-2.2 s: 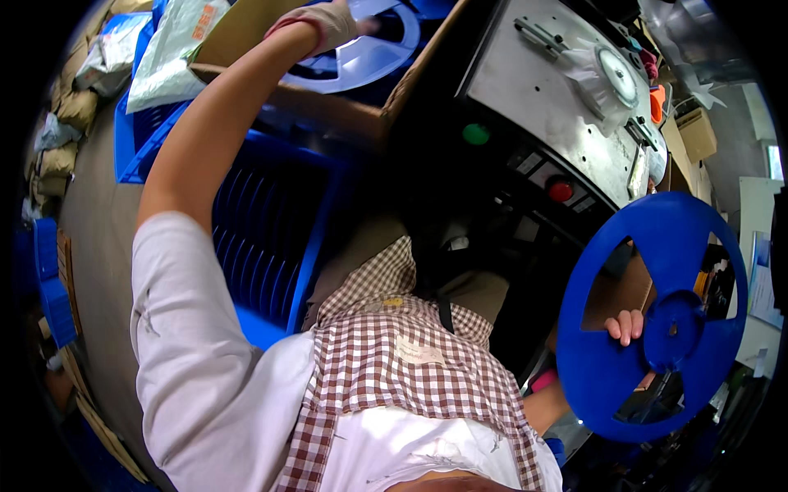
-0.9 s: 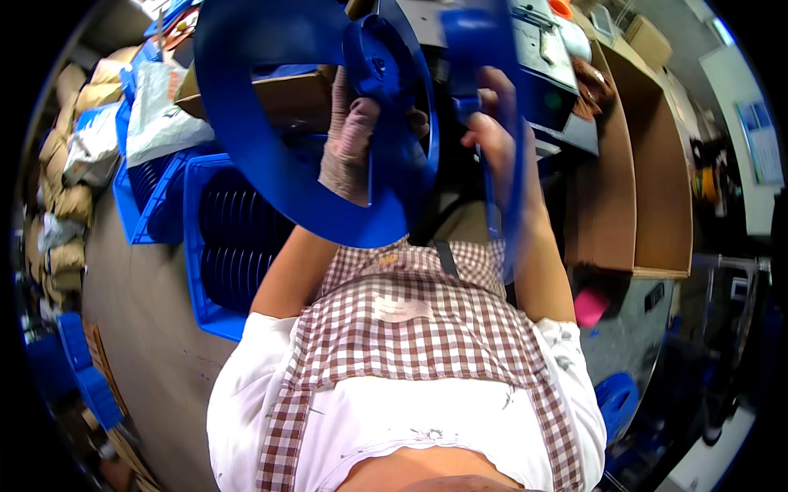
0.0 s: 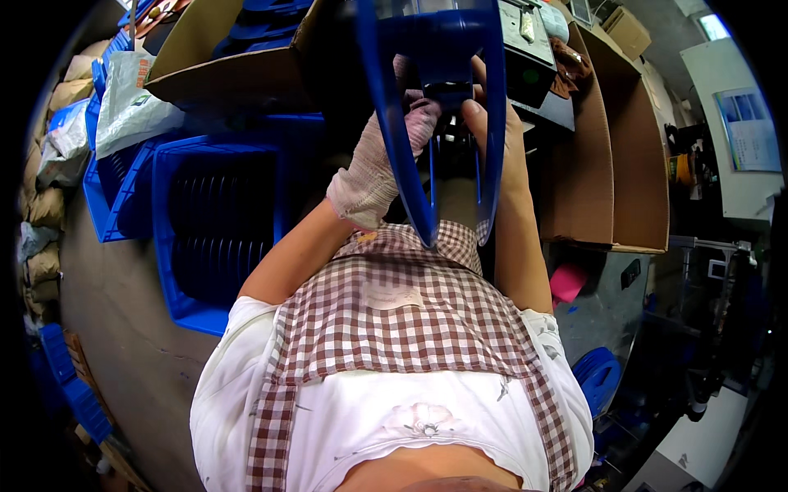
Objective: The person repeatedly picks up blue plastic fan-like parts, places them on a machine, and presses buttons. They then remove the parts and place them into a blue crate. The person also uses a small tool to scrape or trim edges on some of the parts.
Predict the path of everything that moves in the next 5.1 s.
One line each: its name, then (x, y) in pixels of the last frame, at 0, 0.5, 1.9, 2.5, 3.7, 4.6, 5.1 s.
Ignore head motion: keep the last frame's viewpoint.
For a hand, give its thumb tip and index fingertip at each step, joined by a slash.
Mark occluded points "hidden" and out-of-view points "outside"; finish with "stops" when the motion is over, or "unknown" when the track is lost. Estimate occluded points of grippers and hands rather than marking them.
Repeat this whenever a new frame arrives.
blue plastic reel half: (400, 80) (395, 69) outside outside outside (251, 123) (173, 243)
blue plastic reel half: (484, 68) (468, 44) outside outside outside (241, 107) (156, 240)
blue plastic reel half: hidden hidden hidden (608, 142) (571, 151) (712, 243) (651, 140)
left hand: (429, 109)/(426, 83) (467, 107)/(451, 60) outside (337, 56)/(323, 30) (268, 64)/(249, 53) outside (115, 247)/(112, 227)
right hand: (460, 103)/(466, 60) (489, 97)/(500, 44) outside (515, 79)/(543, 60) (552, 149)/(572, 156) (703, 253)/(691, 217) (670, 179)/(641, 142)

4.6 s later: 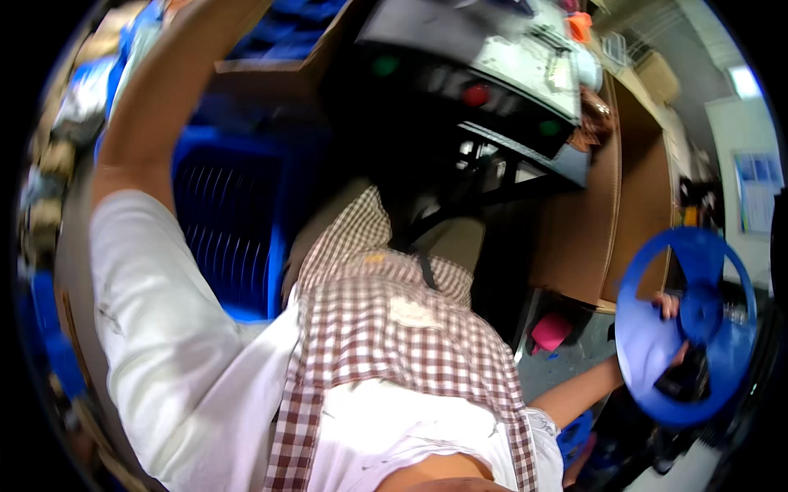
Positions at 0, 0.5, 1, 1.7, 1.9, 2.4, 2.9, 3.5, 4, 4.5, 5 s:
blue plastic reel half: (264, 148) (177, 255) (230, 218) hidden hidden hidden hidden hidden hidden hidden hidden
blue plastic reel half: (255, 137) (160, 256) (214, 221) hidden hidden hidden hidden hidden hidden hidden hidden
blue plastic reel half: (696, 320) (661, 227) (663, 221) (664, 222) (680, 215) (692, 261) (540, 146) (629, 231) (600, 219) (498, 124) (316, 137)
blue plastic reel half: hidden hidden hidden hidden outside (265, 4) (365, 44) (421, 187) (433, 193) (271, 151) (251, 177)
left hand: outside (116, 252)/(114, 231) (203, 216)/(201, 211) (179, 110)/(181, 75) outside (254, 21)/(250, 17) (175, 217)/(178, 207) (303, 116)/(313, 122) (382, 261)/(361, 190) (301, 192)/(296, 149) (307, 213)/(302, 175)
right hand: (683, 334)/(681, 298) (669, 275)/(652, 231) (677, 269)/(652, 219) (677, 270)/(651, 227) (692, 264)/(665, 226) (702, 299)/(679, 243) (593, 190)/(531, 152) (634, 293)/(597, 247) (595, 339)/(524, 283) (484, 227)/(419, 150) (351, 211)/(362, 109)

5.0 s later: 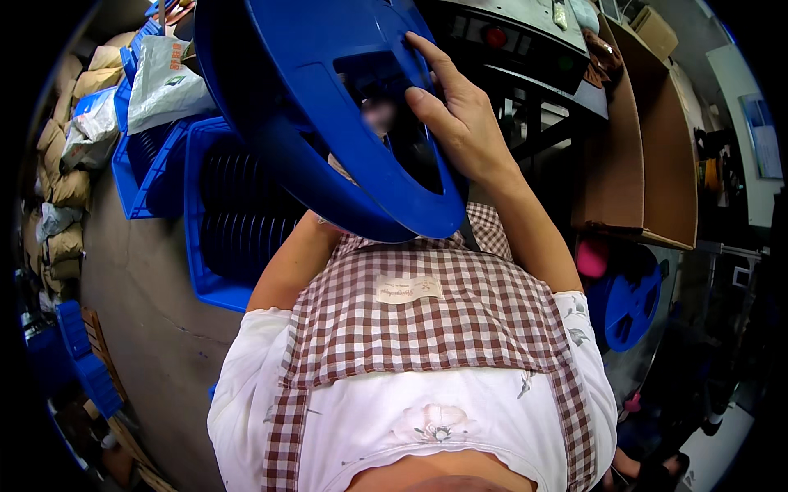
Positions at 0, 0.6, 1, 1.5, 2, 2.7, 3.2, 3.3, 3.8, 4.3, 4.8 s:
blue plastic reel half: (376, 68) (395, 67) (419, 69) (491, 38) outside outside outside stops
blue plastic reel half: (314, 105) (319, 95) (340, 88) (456, 54) outside outside outside stops
left hand: (365, 121)/(363, 94) (380, 114)/(384, 78) (412, 113)/(389, 57) (426, 21)/(445, 3) outside outside (400, 20)/(386, 6) (389, 26)/(373, 5) (397, 20)/(375, 2) outside outside
right hand: (407, 96)/(415, 41) (423, 92)/(426, 41) (427, 95)/(429, 45) (517, 57)/outside outside outside (555, 57)/(583, 48) (551, 55)/(576, 49) (559, 57)/(582, 50) (612, 125)/(614, 114) (474, 195)/(472, 184)

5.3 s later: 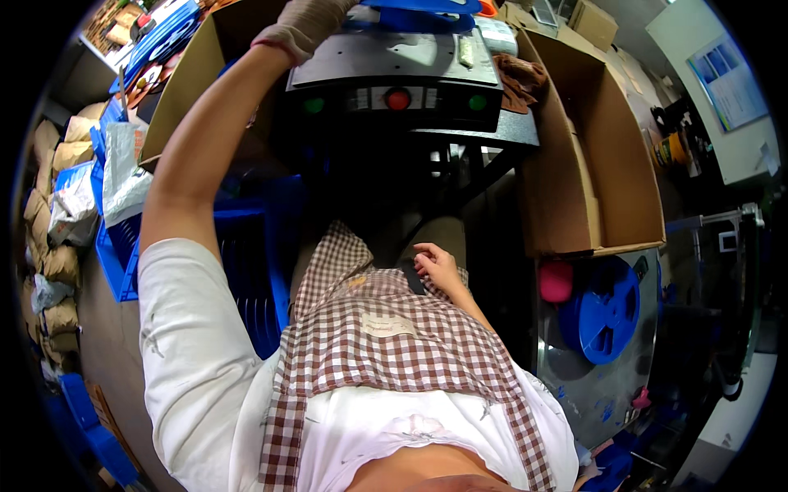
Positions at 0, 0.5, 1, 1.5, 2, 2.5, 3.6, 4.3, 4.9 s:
blue plastic reel half: (416, 4) (169, 231) (203, 269) (188, 290) (239, 277) (261, 300) (270, 301) hidden hidden
blue plastic reel half: (419, 18) (175, 245) (210, 281) (201, 297) (255, 283) (284, 309) (287, 301) hidden hidden
left hand: (340, 0)/outside (68, 242)/(78, 217) (131, 289)/(142, 276) (140, 287)/(137, 276) (192, 271)/(196, 262) (199, 323)/(196, 304) (231, 293)/(227, 283) (309, 290)/(302, 282) (368, 255)/(374, 238)
right hand: (419, 255)/(416, 247) (424, 244)/(420, 237) (424, 242)/(420, 237) (432, 243)/(428, 238) (396, 217)/(389, 209) (280, 218)/(289, 213) (343, 179)/(337, 181) (385, 202)/(380, 194) (444, 224)/(439, 214)

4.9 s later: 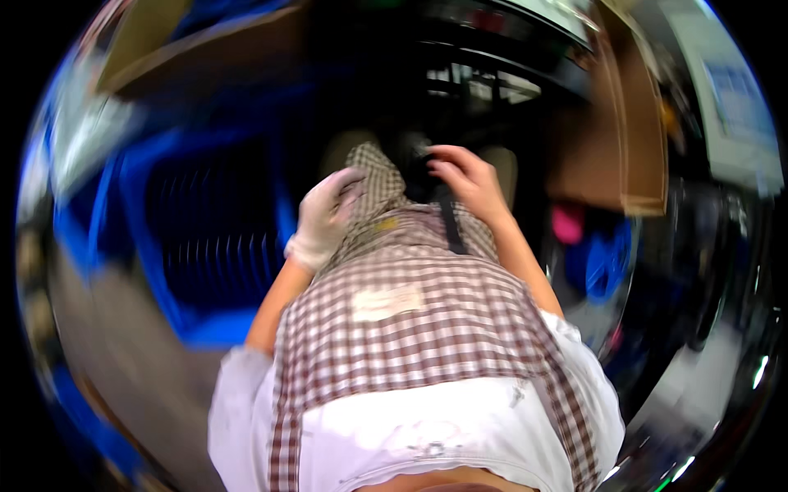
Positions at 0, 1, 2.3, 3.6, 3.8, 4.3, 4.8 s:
stack of blue plastic reel halves: (603, 258) (603, 258) (602, 257) (640, 309) (645, 304) (651, 282) (614, 206)
left hand: (352, 191)/(359, 172) (466, 202)/(474, 199) (476, 214)/(480, 214) (491, 227)/(495, 227) (485, 224)/(490, 224) (484, 219)/(488, 216) (468, 169)/(472, 152)
right hand: (443, 163)/(437, 149) (596, 229)/(612, 233) (559, 270)/(575, 266) (647, 376)/(645, 368) (654, 377)/(652, 367) (668, 358)/(663, 351) (693, 325)/(692, 305)

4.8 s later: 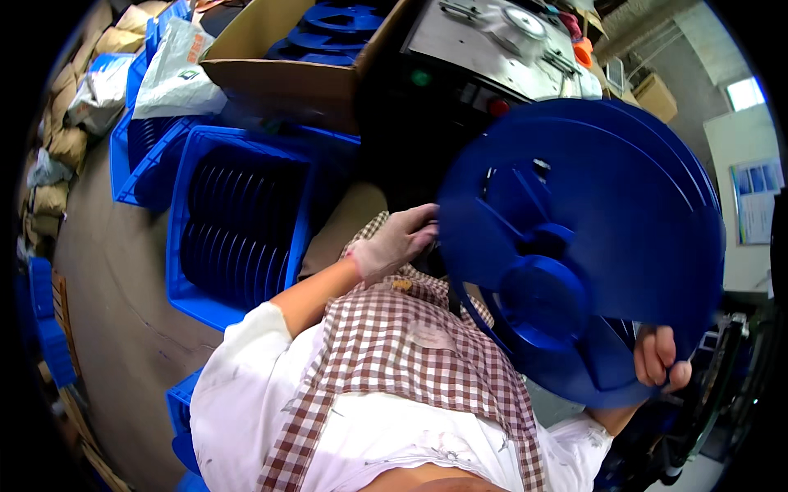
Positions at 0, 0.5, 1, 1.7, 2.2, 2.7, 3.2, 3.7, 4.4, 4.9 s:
stack of blue plastic reel halves: (573, 264) outside (317, 27) (312, 32) (324, 34) (331, 28) (316, 33) (370, 26) hidden hidden
left hand: (440, 229)/(449, 217) (335, 216)/(344, 209) (336, 210)/(342, 202) (345, 223)/(351, 214) (341, 219)/(346, 213) (335, 210)/(343, 206) (337, 213)/(344, 207) (345, 217)/(350, 214) (438, 268)/(450, 263) (463, 296)/(470, 297)
right hand: (672, 386)/(669, 365) outside (302, 87)/(307, 88) (295, 82)/(296, 75) (320, 106)/(320, 106) (324, 93)/(324, 85) (305, 85)/(306, 83) (372, 154)/(369, 141) outside outside

